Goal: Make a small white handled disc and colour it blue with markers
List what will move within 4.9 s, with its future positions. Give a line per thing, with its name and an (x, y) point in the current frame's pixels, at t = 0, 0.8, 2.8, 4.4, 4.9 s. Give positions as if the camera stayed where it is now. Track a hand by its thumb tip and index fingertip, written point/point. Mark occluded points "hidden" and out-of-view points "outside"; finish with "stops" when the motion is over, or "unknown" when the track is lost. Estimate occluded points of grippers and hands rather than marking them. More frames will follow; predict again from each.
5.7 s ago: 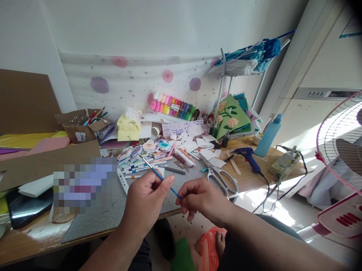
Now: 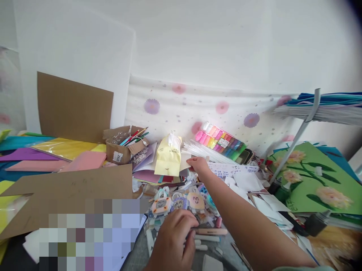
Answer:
yellow tissue pack: (169, 156) (169, 156) (170, 146) (170, 146) (171, 152)
left hand: (189, 231)/(198, 230) (176, 209)/(182, 207) (176, 165)/(176, 159) (175, 165)/(177, 154) outside

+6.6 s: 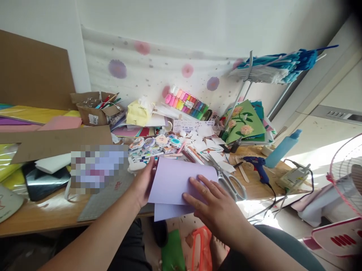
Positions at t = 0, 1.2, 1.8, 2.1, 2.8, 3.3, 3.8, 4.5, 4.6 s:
purple paper sheet: (180, 187) (186, 175) (183, 172) (185, 174) (179, 174) (177, 183) (195, 205) (164, 218) (169, 218)
left hand: (162, 157)/(164, 167) (168, 181)/(167, 168) (168, 182)/(165, 168) (169, 183)/(167, 170) (170, 184)/(169, 178) (168, 188)/(167, 188) (167, 211)/(169, 169) (153, 187)/(133, 199) (146, 186)/(125, 197)
right hand: (199, 208)/(185, 196) (209, 173)/(211, 161) (207, 181)/(204, 167) (207, 180)/(204, 168) (194, 189)/(192, 145) (191, 187)/(186, 184) (187, 182)/(187, 185) (198, 187)/(198, 194) (205, 188)/(207, 195)

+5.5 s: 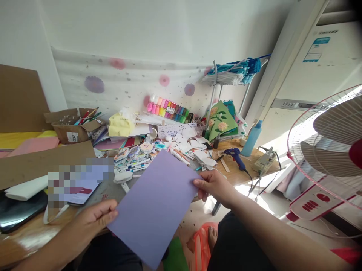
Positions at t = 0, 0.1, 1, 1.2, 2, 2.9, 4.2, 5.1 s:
purple paper sheet: (156, 207) (159, 203) hidden hidden (165, 246) (173, 206) (182, 207) (184, 205)
right hand: (191, 179)/(199, 190) (190, 183)/(200, 192) (172, 241)/(176, 237) (174, 248)/(178, 243) (206, 220)/(210, 230) (188, 191)/(183, 188) (186, 190)/(178, 184) (181, 185)/(193, 193)

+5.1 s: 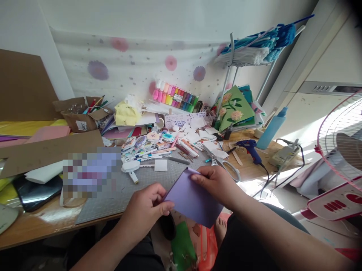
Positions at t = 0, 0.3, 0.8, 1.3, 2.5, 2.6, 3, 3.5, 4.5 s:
purple paper sheet: (192, 199) (191, 198) (195, 217) (192, 218) (172, 221) (172, 217) (175, 200) (192, 175) (190, 179)
left hand: (175, 205)/(166, 206) (169, 197)/(165, 205) (172, 214)/(166, 217) (182, 197)/(172, 208) (162, 185)/(148, 202) (159, 181)/(148, 199) (162, 171)/(160, 183) (176, 156)/(168, 164) (180, 160)/(173, 171)
right hand: (189, 178)/(203, 187) (191, 178)/(195, 188) (188, 187)/(192, 197) (187, 192)/(191, 199) (190, 196)/(199, 207) (191, 194)/(200, 204) (197, 189)/(208, 197) (207, 159)/(214, 168) (194, 158)/(197, 163)

